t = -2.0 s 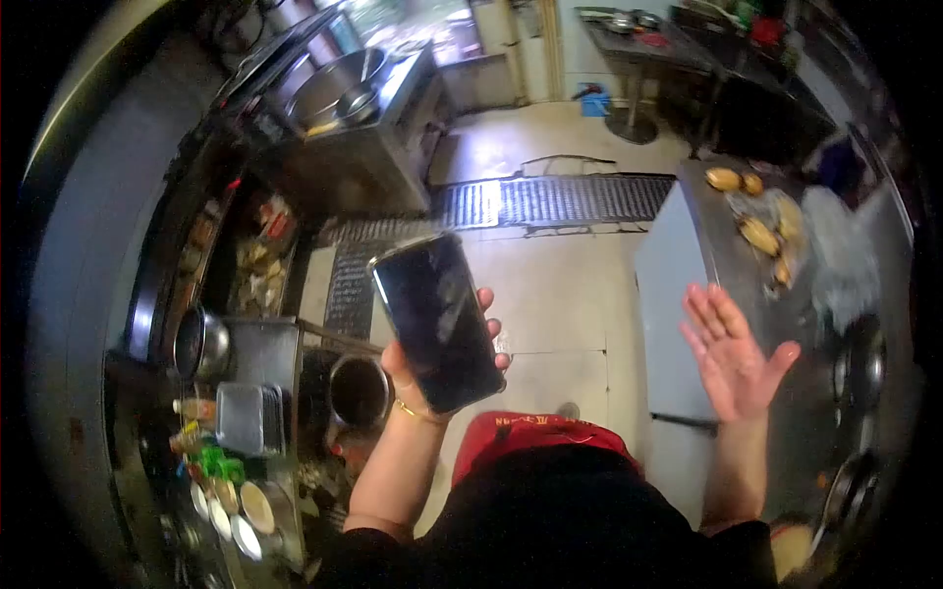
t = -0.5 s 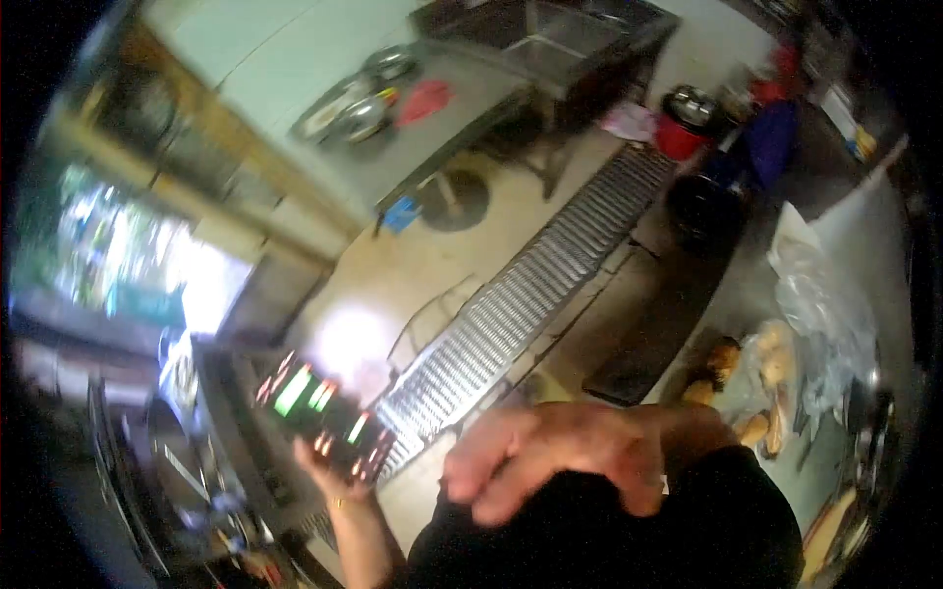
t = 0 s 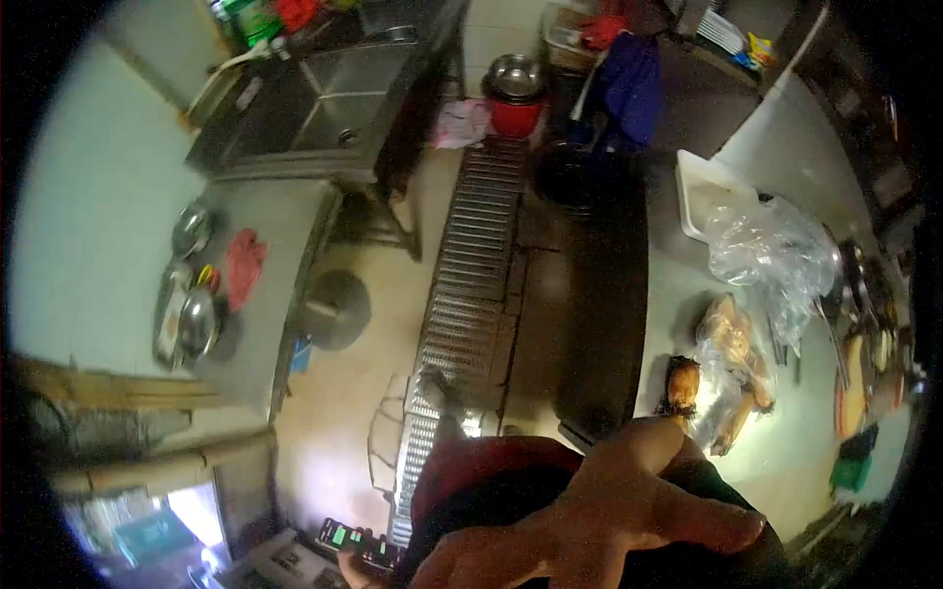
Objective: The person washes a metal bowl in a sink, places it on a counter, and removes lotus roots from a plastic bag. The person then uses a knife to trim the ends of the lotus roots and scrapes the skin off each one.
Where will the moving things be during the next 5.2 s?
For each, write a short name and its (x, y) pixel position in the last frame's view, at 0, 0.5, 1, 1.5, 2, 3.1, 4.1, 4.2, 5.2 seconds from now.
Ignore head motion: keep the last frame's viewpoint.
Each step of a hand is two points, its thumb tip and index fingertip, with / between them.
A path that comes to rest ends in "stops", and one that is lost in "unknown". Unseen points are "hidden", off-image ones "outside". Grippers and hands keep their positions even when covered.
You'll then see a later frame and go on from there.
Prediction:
large steel bowl: hidden (397, 37) (397, 37) (397, 37) (397, 37) (386, 39) (357, 11) outside (261, 48)
small gray scrubbing cloth: hidden hidden (415, 37) (415, 37) hidden hidden (381, 33) (380, 36) (348, 78)
left hand: (346, 537)/(348, 527) (340, 350)/(348, 357) (402, 176)/(405, 186) (360, 148)/(362, 157) (373, 134)/(374, 144) (434, 75)/(433, 85) (344, 24)/(333, 28) outside/(330, 0) (312, 12)/(289, 28)
right hand: (730, 535)/outside (437, 95)/(366, 137) (486, 107)/(476, 112) (433, 47)/(431, 52) (392, 32)/(391, 31) (412, 61)/(403, 65) (383, 6)/(379, 6) (376, 2)/(376, 5) (365, 31)/(365, 41)

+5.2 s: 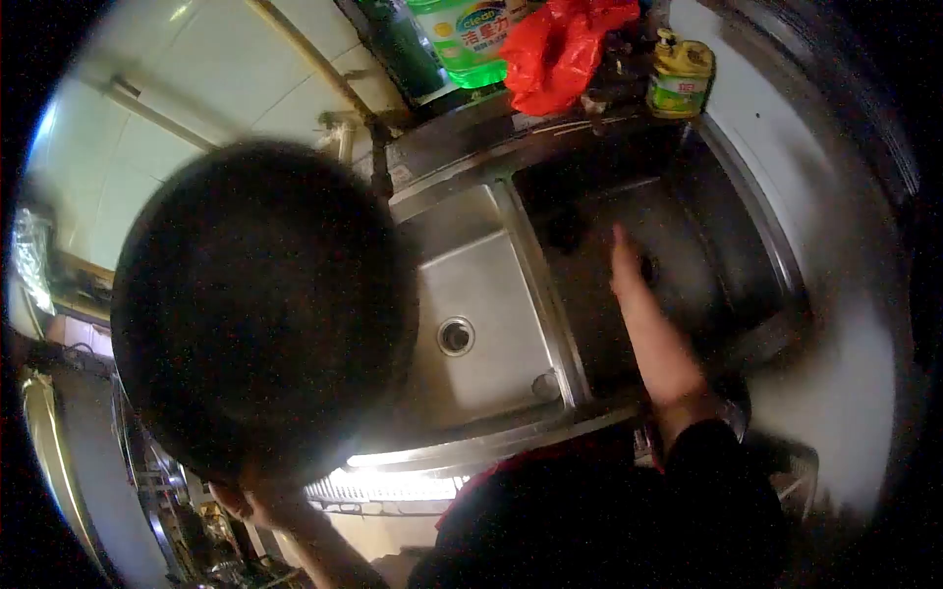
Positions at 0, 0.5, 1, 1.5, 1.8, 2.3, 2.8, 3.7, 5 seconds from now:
large steel bowl: (262, 312) (290, 482) (300, 509) (326, 537) (327, 545) (294, 555) outside outside outside
small gray scrubbing cloth: (566, 230) (508, 153) (508, 153) hidden hidden hidden hidden hidden hidden
round metal sink strainer: (547, 386) (547, 386) (491, 366) (440, 342) (404, 387) hidden hidden hidden hidden
left hand: (232, 479)/(220, 453) (311, 574)/(305, 569) outside/(309, 581) outside outside outside outside outside outside
right hand: (619, 226)/(612, 231) (444, 277)/(451, 274) (494, 345)/(501, 344) (446, 356)/(447, 354) (400, 362)/(408, 367) (295, 420)/(282, 405) (235, 523)/(232, 523) (240, 566)/(241, 565) outside

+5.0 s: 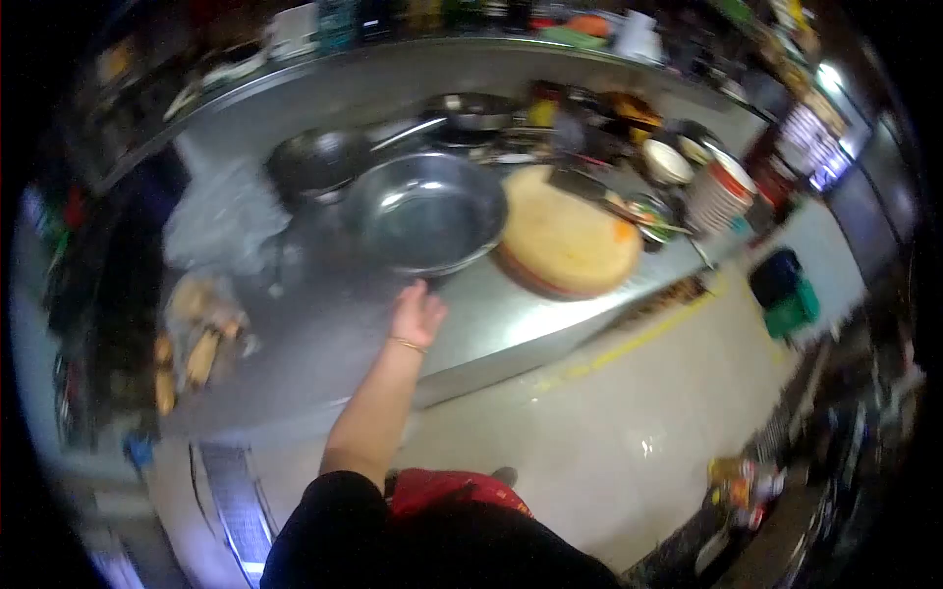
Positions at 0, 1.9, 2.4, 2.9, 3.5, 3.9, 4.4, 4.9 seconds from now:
plastic bag of lotus roots: (203, 324) (310, 296) (320, 295) stops
long lotus root: (165, 377) (165, 377) (176, 375) (283, 292) (603, 190) (581, 205) (575, 236) (570, 240)
dark cleaver: (589, 188) (589, 188) (589, 188) (589, 188) (591, 181) (589, 181) (613, 183) (643, 231)
left hand: (419, 285)/(417, 284) (308, 310)/(307, 295) (189, 386)/(174, 385) (277, 303)/(290, 300) (605, 184)/(606, 187) (596, 223)/(571, 198) (573, 254)/(558, 218) (540, 252)/(535, 249)
right hand: (589, 554)/(588, 558) (529, 391)/(530, 382) (528, 398)/(532, 391) (584, 290)/(582, 279) (619, 220)/(621, 197) (621, 218)/(620, 198) (637, 210)/(632, 198) (668, 270)/(665, 262)

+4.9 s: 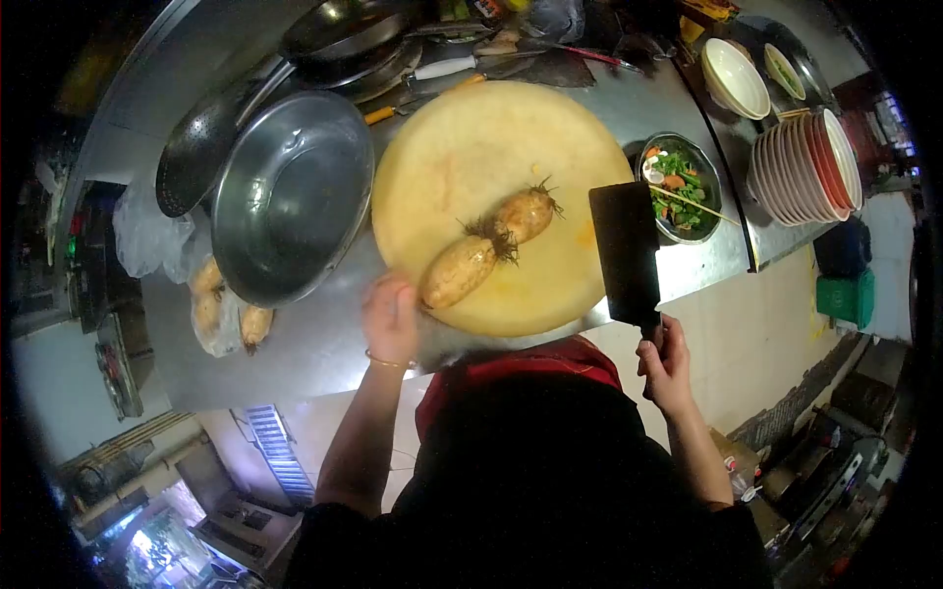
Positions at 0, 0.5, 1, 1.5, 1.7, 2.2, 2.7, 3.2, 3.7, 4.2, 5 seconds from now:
long lotus root: (479, 256) (496, 241) (511, 230) (518, 232) (516, 227) (496, 182) (498, 203) (493, 188) (506, 183) (539, 224) (532, 235)
dark cleaver: (626, 258) (611, 258) (611, 254) (596, 224) (589, 224) (633, 229) (519, 258) (488, 227) (583, 262) (637, 260) (591, 233)
left hand: (410, 292)/(404, 286) (489, 271)/(473, 232) (533, 248)/(515, 202) (536, 247)/(519, 204) (533, 246)/(517, 199) (465, 242)/(428, 197) (469, 259)/(435, 223) (470, 256)/(432, 222) (465, 234)/(427, 188) (540, 242)/(534, 194) (533, 257)/(530, 211)
right hand: (644, 343)/(652, 318) (635, 351)/(647, 323) (631, 345)/(639, 319) (624, 309)/(632, 289) (613, 305)/(624, 287) (636, 326)/(647, 306) (582, 342)/(590, 316) (558, 303)/(571, 279) (609, 349)/(624, 327) (639, 355)/(652, 334) (609, 305)/(616, 295)

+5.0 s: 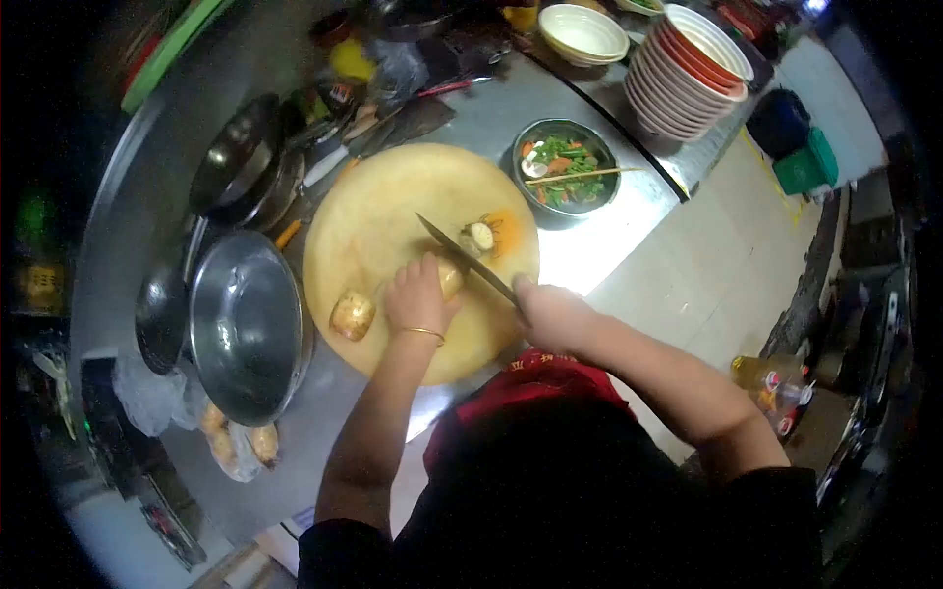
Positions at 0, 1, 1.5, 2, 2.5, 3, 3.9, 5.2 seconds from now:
long lotus root: (439, 281) (424, 324) (429, 326) (429, 325) (428, 324) (432, 326) (432, 339) (368, 324)
dark cleaver: (469, 261) (496, 321) (485, 328) (491, 324) (499, 312) (495, 327) (456, 315) (519, 239)
left hand: (451, 299)/(429, 261) (442, 337)/(404, 306) (445, 343)/(413, 310) (445, 340)/(414, 309) (445, 340)/(414, 307) (446, 344)/(416, 309) (444, 356)/(417, 322) (494, 224)/(476, 206)
right hand: (524, 312)/(529, 299) (565, 378)/(573, 356) (560, 394)/(565, 368) (558, 385)/(566, 362) (560, 361)/(562, 353) (561, 389)/(563, 363) (511, 364)/(521, 346) (564, 281)/(557, 267)

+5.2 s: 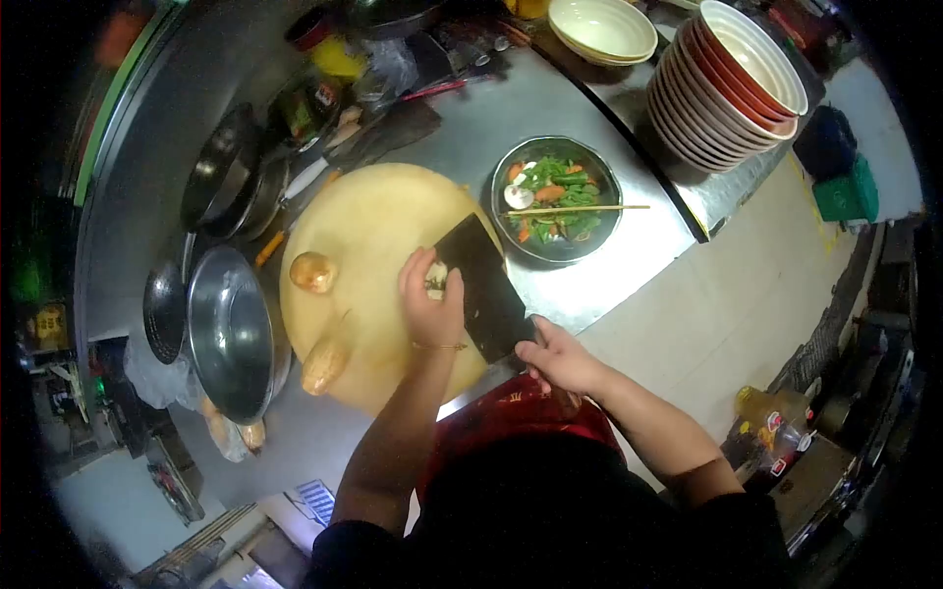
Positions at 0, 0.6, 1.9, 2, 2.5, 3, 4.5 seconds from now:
long lotus root: (326, 364) (326, 364) (310, 373) (304, 379) (301, 385) (306, 385) hidden
dark cleaver: (483, 289) (631, 218) (403, 210) stops
lotus root end trimmings: (438, 277) (546, 220) stops
left hand: (455, 271)/(436, 250) (472, 281)/(464, 258) (326, 388)/(292, 366) (324, 395)/(290, 373) (324, 402)/(290, 382) (330, 401)/(297, 381) (314, 421)/(274, 424)
right hand: (520, 348)/(525, 321) (635, 308)/(643, 279) (343, 321)/(342, 320) (340, 319)/(339, 318) (349, 371)/(348, 368) (489, 238)/(487, 240) (442, 205)/(422, 188)

